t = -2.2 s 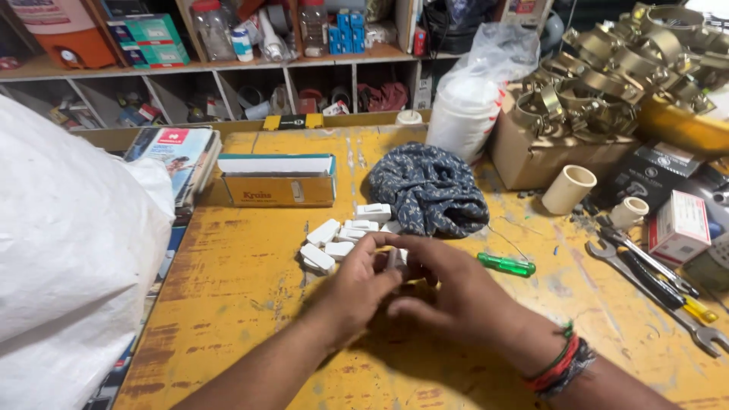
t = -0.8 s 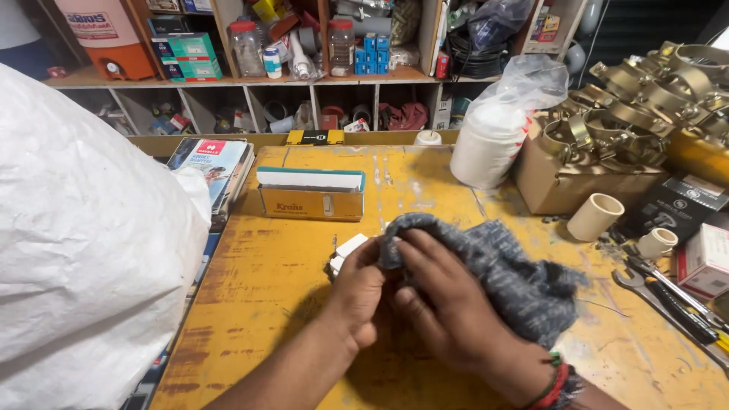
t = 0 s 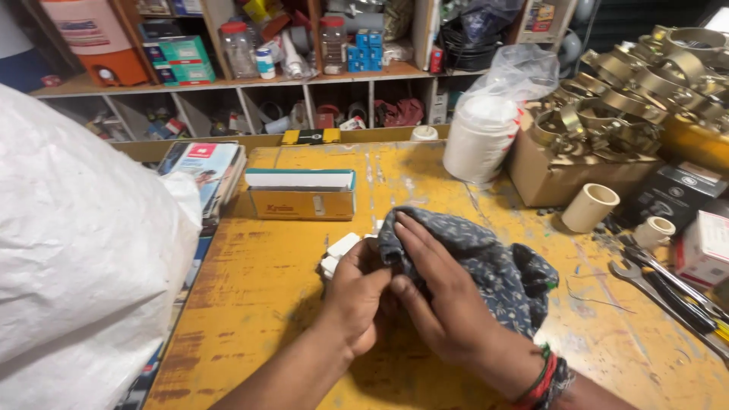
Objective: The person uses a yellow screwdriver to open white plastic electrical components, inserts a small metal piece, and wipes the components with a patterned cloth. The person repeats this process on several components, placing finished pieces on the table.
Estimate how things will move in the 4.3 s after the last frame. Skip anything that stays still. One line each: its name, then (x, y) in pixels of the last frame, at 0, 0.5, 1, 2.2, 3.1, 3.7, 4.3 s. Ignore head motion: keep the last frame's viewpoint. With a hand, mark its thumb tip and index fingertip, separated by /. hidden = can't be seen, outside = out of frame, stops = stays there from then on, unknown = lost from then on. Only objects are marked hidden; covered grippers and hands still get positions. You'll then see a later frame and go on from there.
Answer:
dark blue patterned cloth: (484, 264) (493, 273) (474, 272) (489, 274) (487, 279) (493, 275) (490, 275)
white plastic switch: hidden (368, 232) (377, 217) hidden hidden hidden hidden
left hand: (397, 264)/(393, 248) (356, 230)/(357, 214) (371, 239)/(374, 214) (394, 257)/(396, 228) (409, 260)/(405, 235) (402, 246)/(399, 220) (398, 252)/(402, 219)
right hand: (400, 278)/(398, 224) (424, 259)/(414, 231) (377, 304)/(387, 235) (382, 298)/(422, 221) (411, 260)/(419, 213) (404, 263)/(420, 211) (408, 268)/(416, 215)

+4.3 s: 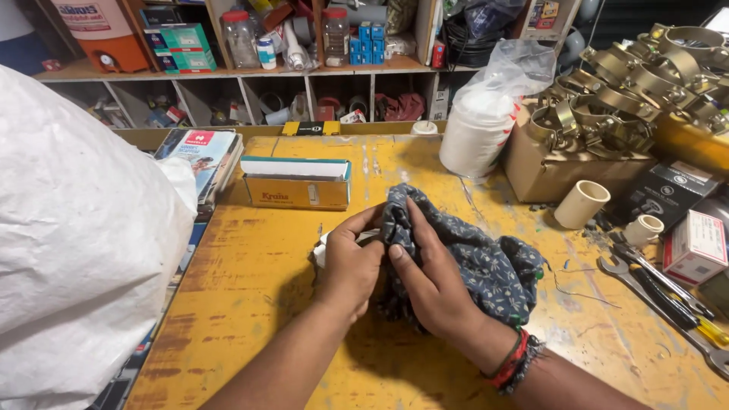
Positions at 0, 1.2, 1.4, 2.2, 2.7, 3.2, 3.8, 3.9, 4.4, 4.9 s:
dark blue patterned cloth: (473, 260) (446, 241) (429, 275) (437, 272) (436, 275) (478, 269) (436, 288) (454, 280) (485, 257) (488, 261)
white plastic switch: hidden (393, 214) (394, 217) (396, 227) (407, 221) (375, 208) (395, 222) (363, 200) (242, 215) (246, 221)
left hand: (388, 238)/(393, 206) (383, 218)/(396, 205) (395, 232)/(404, 225) (403, 240)/(404, 216) (401, 228)/(412, 230) (365, 212)/(365, 206) (394, 235)/(377, 219) (368, 214)/(351, 195) (238, 220)/(227, 211) (233, 222)/(225, 201)
right hand: (395, 252)/(407, 202) (479, 190)/(454, 185) (426, 224)/(423, 216) (445, 222)/(438, 225) (420, 224)/(412, 206) (403, 251)/(402, 235) (416, 232)/(425, 230) (456, 208)/(466, 213) (506, 180)/(518, 188) (506, 182)/(517, 190)

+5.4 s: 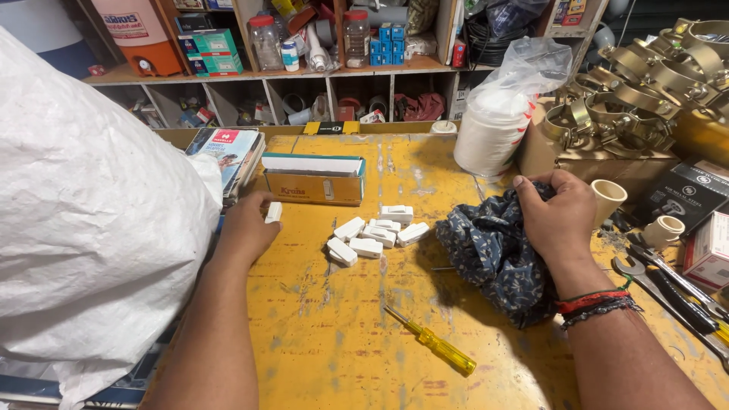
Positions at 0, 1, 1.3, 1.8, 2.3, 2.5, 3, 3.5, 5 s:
dark blue patterned cloth: (499, 253) (516, 223) (498, 232) (486, 200) stops
white plastic switch: (342, 252) (343, 255) (343, 249) (358, 216) (395, 231) (388, 229) (403, 235) (414, 247) (412, 250)
yellow screwdriver: (436, 343) (436, 343) (436, 343) (436, 343) (457, 254) (449, 239) (469, 201) (480, 224) (442, 246)
left hand: (279, 225)/(272, 199) (348, 248)/(333, 224) (356, 266)/(341, 232) (349, 188)/(359, 211) (386, 215)/(397, 222) (377, 205)/(387, 222) (392, 217)/(400, 229) (429, 252)/(426, 236) (426, 249)/(422, 236)
right hand: (518, 179)/(530, 187) (598, 159)/(613, 165) (522, 176)/(543, 180) (439, 268)/(438, 261) (466, 278)/(477, 272) (464, 258)/(461, 244) (467, 215)/(468, 202) (486, 233)/(485, 220) (451, 263)/(451, 255)

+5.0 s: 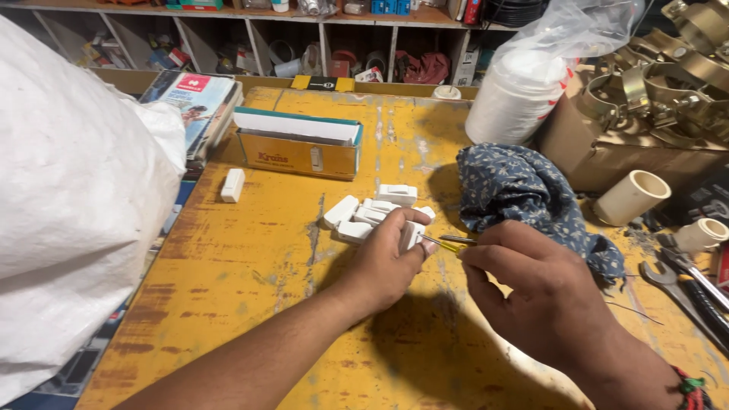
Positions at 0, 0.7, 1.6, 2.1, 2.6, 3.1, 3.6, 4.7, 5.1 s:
yellow screwdriver: (458, 248) (477, 258) (471, 261) (471, 258) (481, 252) (481, 252) (474, 244) (477, 257) (469, 260)
left hand: (432, 243)/(427, 225) (432, 243)/(422, 229) (434, 247)/(424, 231) (431, 246)/(423, 228) (436, 247)/(426, 234) (436, 247)/(424, 231) (402, 225)/(425, 222) (390, 208)/(415, 214) (391, 209)/(414, 217)
right hand: (467, 270)/(468, 262) (475, 268)/(479, 253) (467, 269)/(468, 257) (461, 278)/(468, 228) (483, 257)/(489, 232) (467, 276)/(484, 234) (473, 257)/(482, 231) (483, 263)/(482, 254) (473, 273)/(474, 262)

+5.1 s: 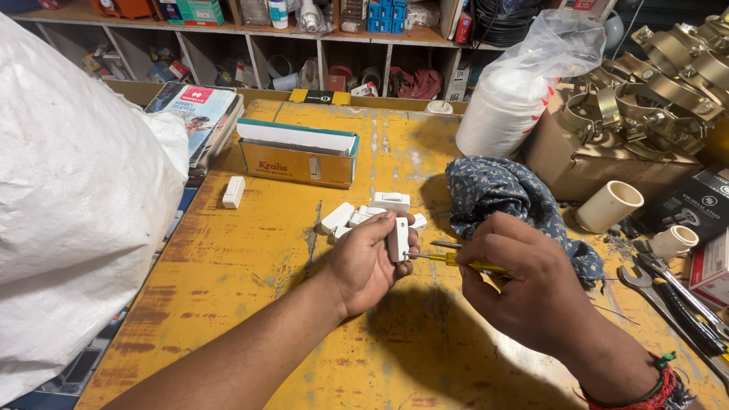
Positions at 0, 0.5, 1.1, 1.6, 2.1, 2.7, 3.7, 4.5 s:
white plastic switch: (399, 239) (399, 241) (396, 239) (396, 239) (395, 237) (398, 237) (430, 282) (396, 245)
yellow screwdriver: (461, 260) (461, 260) (465, 261) (463, 264) (464, 262) (469, 261) (505, 244) (474, 284)
left hand: (388, 214)/(409, 221) (391, 216)/(408, 222) (388, 213)/(406, 221) (388, 214)/(406, 221) (387, 215)/(404, 218) (388, 213)/(408, 216) (426, 288)/(425, 272) (401, 224)/(413, 231)
right hand: (465, 272)/(465, 261) (457, 265)/(457, 241) (453, 271)/(456, 239) (451, 280)/(452, 250) (457, 277)/(461, 250) (453, 273)/(470, 244) (486, 237)/(493, 231) (465, 280)/(473, 271)

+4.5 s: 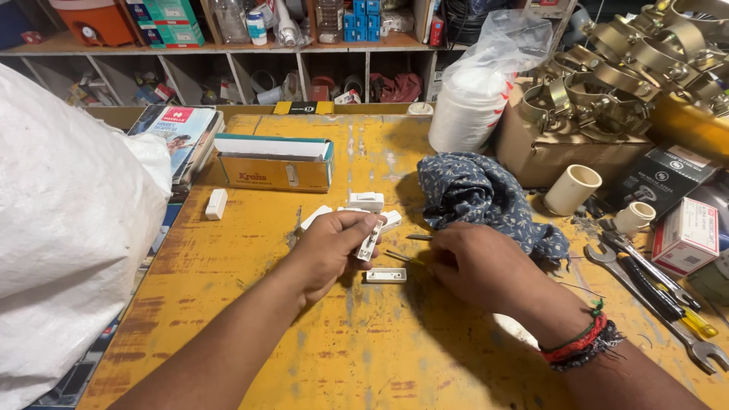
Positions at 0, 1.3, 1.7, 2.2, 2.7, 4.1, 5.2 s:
white plastic switch: (369, 240) (394, 241) (398, 241) (378, 227) (402, 245) stops
yellow screwdriver: (427, 264) (406, 266) stops
left hand: (371, 219)/(385, 226) (390, 235)/(394, 221) (395, 236)/(397, 222) (373, 220)/(375, 211) (398, 241)/(402, 226) (399, 243)/(403, 226) (399, 242)/(394, 233)
right hand: (434, 267)/(441, 258) (416, 241)/(417, 256) (413, 243)/(413, 257) (419, 287)/(417, 280) (419, 246)/(426, 258) (420, 249)/(419, 252) (421, 241)/(424, 258)

